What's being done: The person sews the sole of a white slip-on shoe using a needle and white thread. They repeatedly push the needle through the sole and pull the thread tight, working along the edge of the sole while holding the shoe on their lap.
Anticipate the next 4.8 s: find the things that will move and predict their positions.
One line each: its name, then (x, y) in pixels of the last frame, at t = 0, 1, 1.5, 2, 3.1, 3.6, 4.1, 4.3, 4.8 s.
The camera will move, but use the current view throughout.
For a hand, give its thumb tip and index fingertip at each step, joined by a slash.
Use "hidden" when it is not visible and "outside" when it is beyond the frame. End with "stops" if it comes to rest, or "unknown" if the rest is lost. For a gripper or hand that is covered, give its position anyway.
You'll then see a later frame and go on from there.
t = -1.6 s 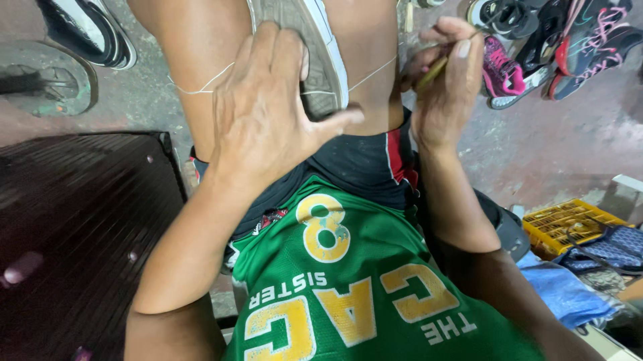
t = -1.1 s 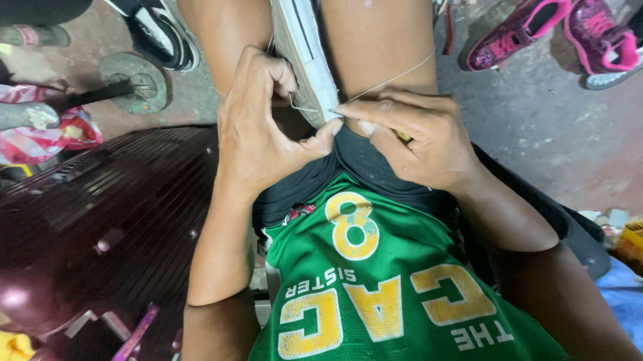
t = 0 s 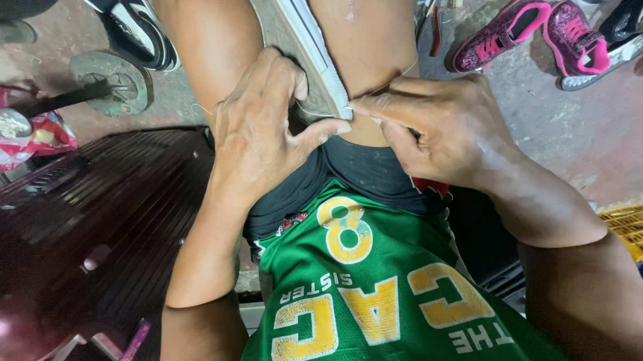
white slip-on shoe with tan sole: (305, 50) (302, 58) (293, 66) (299, 71) (295, 78) (296, 82) (295, 70) (293, 62) (294, 70)
sewing awl with yellowish handle: (404, 126) (394, 89) (379, 94) (389, 78) (399, 113) (385, 119) hidden hidden hidden
white thread: (311, 113) (311, 113) (311, 113) (273, 119) (303, 128) (327, 121) (329, 108) (335, 106) (365, 88)
left hand: (345, 123)/(291, 94) (345, 128)/(288, 87) (337, 135)/(282, 92) (200, 130)/(203, 144) (257, 130)/(275, 129) (315, 128)/(308, 118) (313, 116)/(302, 108) (313, 109)/(303, 105) (349, 118)/(289, 94)
right hand: (388, 120)/(360, 103) (361, 98)/(358, 95) (345, 107)/(351, 101) (353, 95)/(368, 93) (359, 114)/(359, 108) (357, 116)/(359, 112) (348, 111)/(372, 95) (351, 104)/(391, 88) (395, 81)/(442, 76)

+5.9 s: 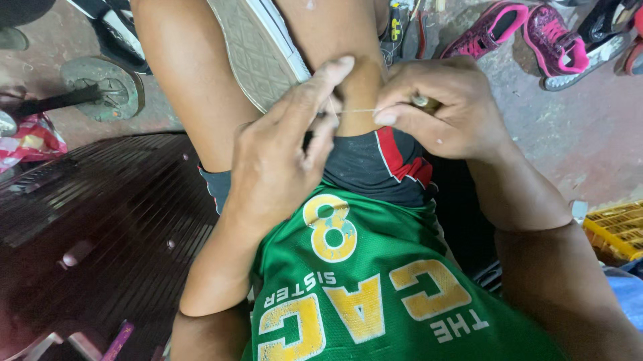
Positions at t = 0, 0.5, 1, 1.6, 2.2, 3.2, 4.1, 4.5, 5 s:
white slip-on shoe with tan sole: (265, 55) (255, 52) (253, 49) (270, 64) (267, 65) (255, 49) (263, 57) (263, 45) (270, 46)
sewing awl with yellowish handle: (422, 101) hidden hidden (377, 91) (355, 104) (333, 101) (359, 105) (334, 83) (347, 87)
white thread: (357, 111) (347, 77) (345, 88) (333, 85) (296, 98) (251, 113) (268, 95) (284, 92) (272, 95)
left hand: (329, 122)/(325, 61) (339, 127)/(301, 48) (336, 122)/(288, 48) (271, 121)/(256, 101) (265, 127)/(256, 123) (199, 125)/(160, 167) (253, 118)/(203, 80) (274, 97)/(243, 139) (223, 88)/(216, 129)

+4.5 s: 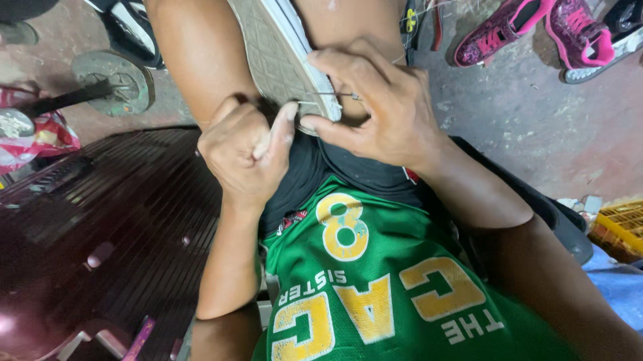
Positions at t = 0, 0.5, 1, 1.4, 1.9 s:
sewing awl with yellowish handle: (357, 96) (369, 98) (429, 90) (389, 52) hidden
white thread: (304, 102) (293, 108) (362, 92) (303, 109) (360, 91)
left hand: (293, 108)/(262, 151) (245, 103)/(238, 144) (316, 113)/(273, 127) (314, 109)/(250, 134) (344, 120)/(279, 102)
right hand: (308, 124)/(321, 57) (322, 129)/(337, 58) (435, 68)/(422, 79) (368, 55)/(378, 83) (436, 54)/(414, 45)

